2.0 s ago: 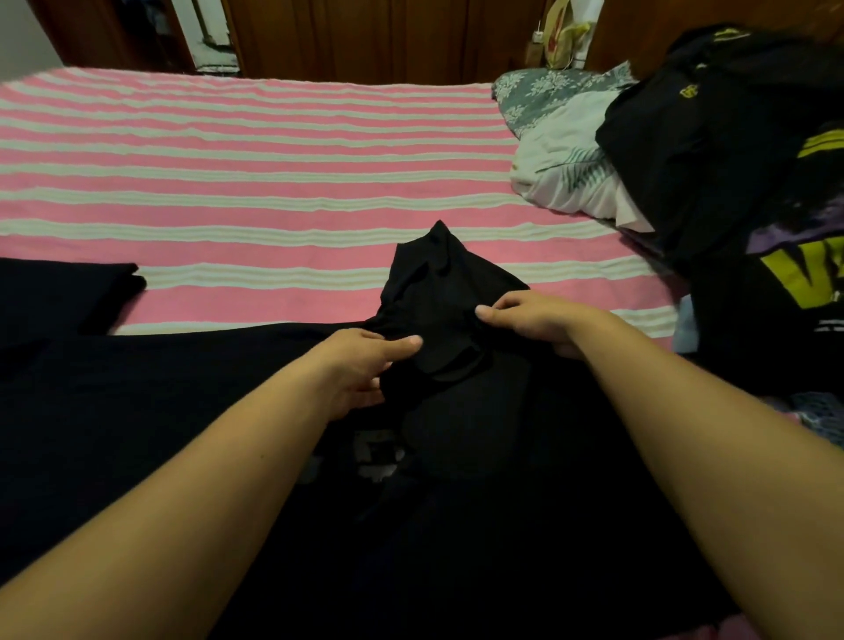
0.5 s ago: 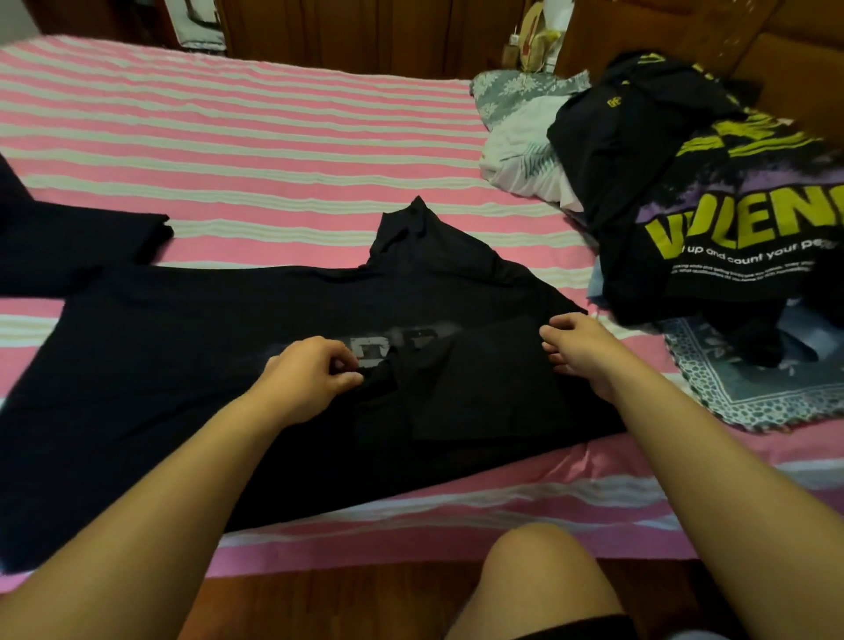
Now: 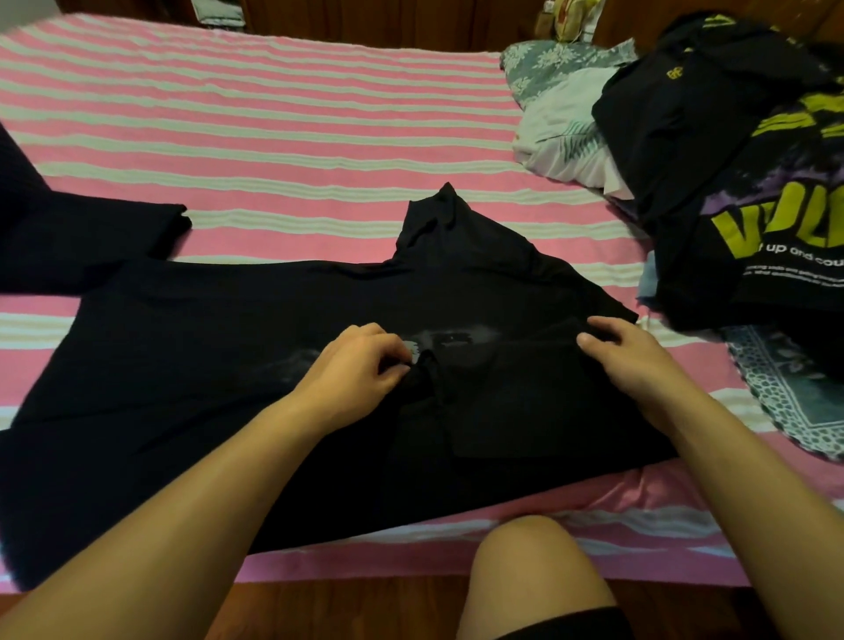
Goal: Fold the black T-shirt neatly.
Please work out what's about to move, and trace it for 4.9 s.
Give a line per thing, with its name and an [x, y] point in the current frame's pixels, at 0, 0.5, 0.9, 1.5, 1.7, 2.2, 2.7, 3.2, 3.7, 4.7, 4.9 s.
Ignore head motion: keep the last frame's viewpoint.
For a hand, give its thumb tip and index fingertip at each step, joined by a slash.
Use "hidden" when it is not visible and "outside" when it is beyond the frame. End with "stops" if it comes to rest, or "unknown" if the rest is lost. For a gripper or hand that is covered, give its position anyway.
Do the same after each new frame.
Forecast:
black T-shirt with faint grey lettering: [343, 409] [339, 408] [335, 392] [358, 399] [364, 397] [340, 396] [344, 390] [334, 392] [359, 370] [332, 358] [321, 412]
left hand: [407, 365]/[412, 359] [423, 385]/[423, 381] [408, 358]/[417, 346] [375, 365]/[379, 363] [284, 405]/[287, 389] [249, 371]/[225, 390] [75, 406]/[51, 427] [138, 402]/[139, 369] [239, 272]/[234, 263] [181, 272]/[151, 260] [109, 344]/[65, 338]
right hand: [578, 332]/[586, 316] [604, 397]/[607, 374] [616, 396]/[621, 376] [556, 327]/[562, 307] [431, 351]/[425, 343] [411, 361]/[409, 360] [431, 359]/[427, 358] [397, 344]/[391, 336] [401, 200]/[397, 194] [551, 156]/[544, 146] [660, 225]/[659, 214]

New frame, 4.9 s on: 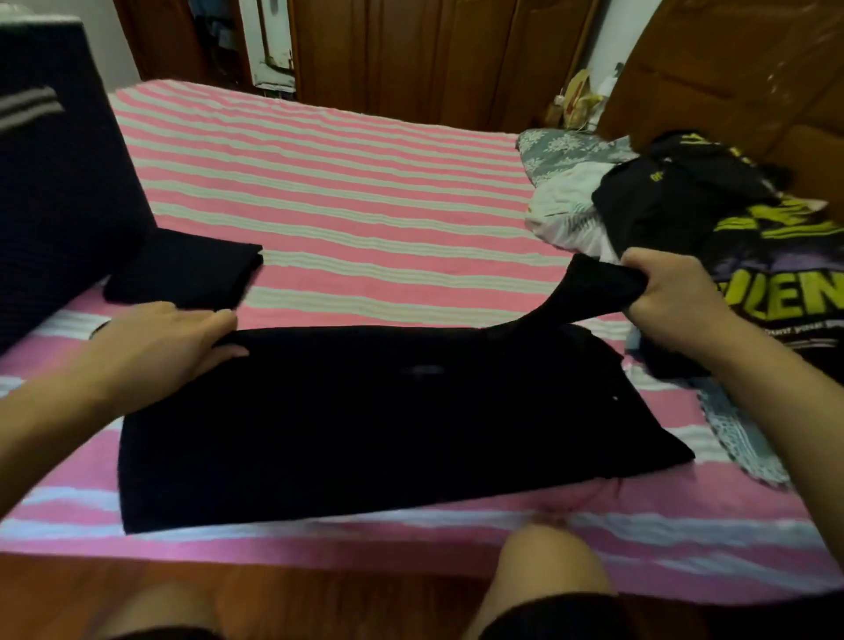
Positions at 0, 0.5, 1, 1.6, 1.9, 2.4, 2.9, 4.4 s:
black T-shirt with faint grey lettering: [389, 409] [406, 461] [427, 452] [423, 441] [398, 412] [387, 399] [345, 397] [363, 406]
left hand: [245, 348]/[211, 342] [139, 470]/[162, 451] [127, 540]/[140, 528] [156, 429]/[148, 455] [130, 334]/[106, 346] [117, 357]/[85, 360] [431, 473]/[409, 501] [408, 581]/[426, 575]
right hand: [632, 297]/[630, 291] [683, 473]/[659, 455] [622, 530]/[611, 527] [453, 383]/[461, 373] [453, 340]/[469, 357] [447, 363]/[457, 347] [573, 448]/[581, 460] [575, 468]/[584, 463]

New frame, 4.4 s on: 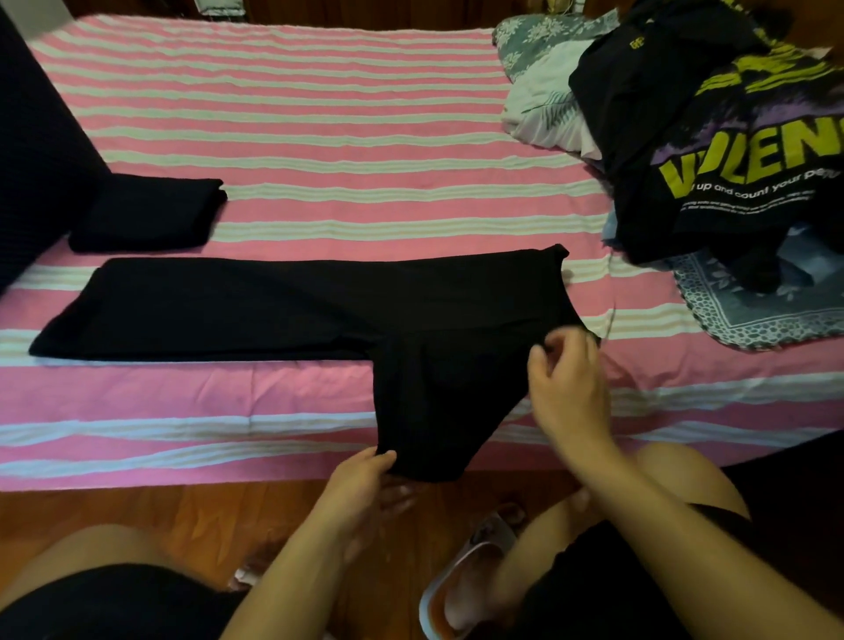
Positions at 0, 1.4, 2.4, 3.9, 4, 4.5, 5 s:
black T-shirt with faint grey lettering: [330, 310] [323, 293] [342, 294] [326, 297] [326, 297] [326, 297] [305, 307]
left hand: [392, 458]/[409, 452] [376, 335]/[370, 344] [370, 290]/[350, 287] [403, 301]/[395, 274] [312, 290]/[299, 262] [130, 306]/[106, 290] [459, 346]/[453, 305]
right hand: [540, 344]/[549, 340] [526, 308]/[529, 323] [486, 269]/[482, 275] [454, 303]/[460, 275] [453, 299]/[460, 271] [377, 310]/[384, 279] [549, 297]/[575, 295]

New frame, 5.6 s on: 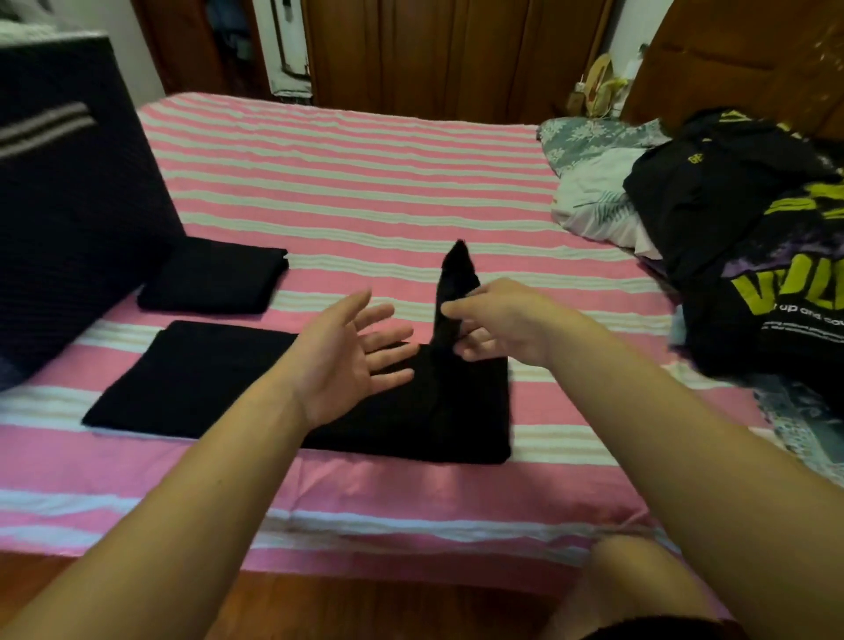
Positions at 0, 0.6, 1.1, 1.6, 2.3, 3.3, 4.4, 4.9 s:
black T-shirt with faint grey lettering: [356, 396] [323, 391] [317, 392] [340, 395] [380, 400] stops
left hand: [375, 297]/[402, 313] [368, 406]/[366, 426] [440, 388]/[429, 351] [139, 358]/[88, 372] [331, 379]/[325, 345] [418, 432]/[416, 392] [399, 430]/[398, 414] [389, 416]/[394, 391]
right hand: [444, 310]/[449, 313] [458, 398]/[452, 361] [461, 397]/[450, 364] [398, 387]/[399, 350] [398, 397]/[397, 353] [460, 342]/[456, 341] [432, 336]/[429, 347] [409, 331]/[424, 351]

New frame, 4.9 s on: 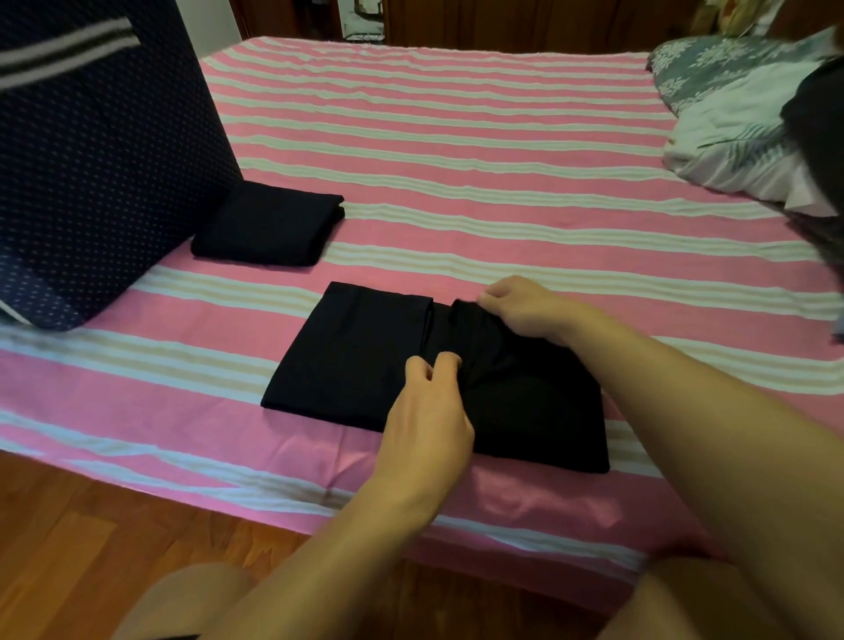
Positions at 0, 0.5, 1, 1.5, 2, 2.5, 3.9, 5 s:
black T-shirt with faint grey lettering: [442, 376] [438, 374] [438, 369] [534, 382] [529, 380] [535, 387] [336, 308] [267, 218]
left hand: [447, 395]/[455, 365] [512, 404]/[486, 375] [334, 342]/[319, 348] [605, 352]/[603, 306] [511, 370]/[494, 318] [518, 384]/[505, 327] [237, 208]/[249, 276] [211, 183]/[213, 171]
right hand: [477, 294]/[494, 319] [465, 349]/[462, 315] [478, 397]/[475, 353] [596, 327]/[569, 355] [590, 363]/[597, 359] [535, 340]/[545, 309] [439, 259]/[413, 302] [302, 197]/[319, 203]

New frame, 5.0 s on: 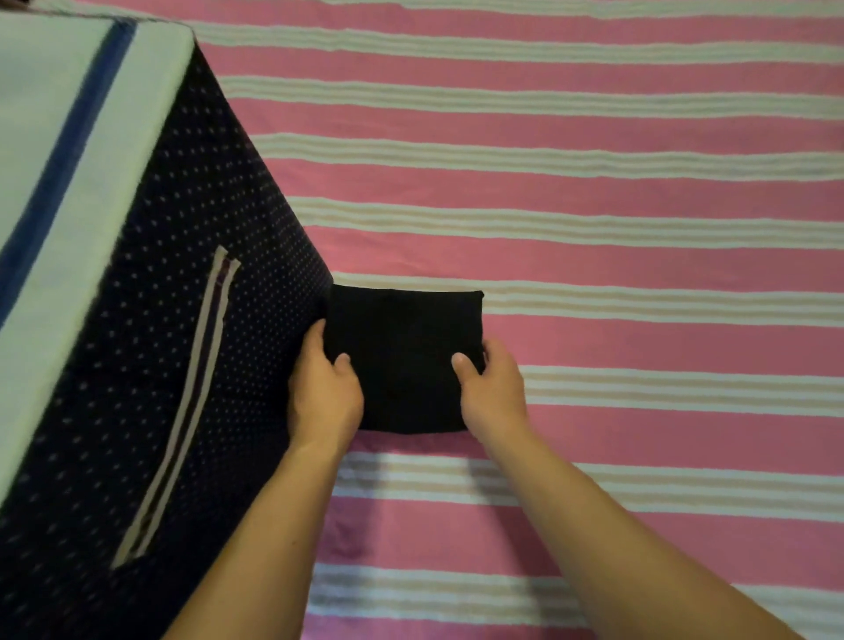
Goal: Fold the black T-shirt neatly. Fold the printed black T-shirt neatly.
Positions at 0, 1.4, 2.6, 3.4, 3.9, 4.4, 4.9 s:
black T-shirt with yellow and purple print: outside outside outside [785, 380] outside [756, 364] [821, 446]
left hand: [342, 353]/[325, 317] outside unknown
right hand: [462, 352]/[469, 336] outside unknown

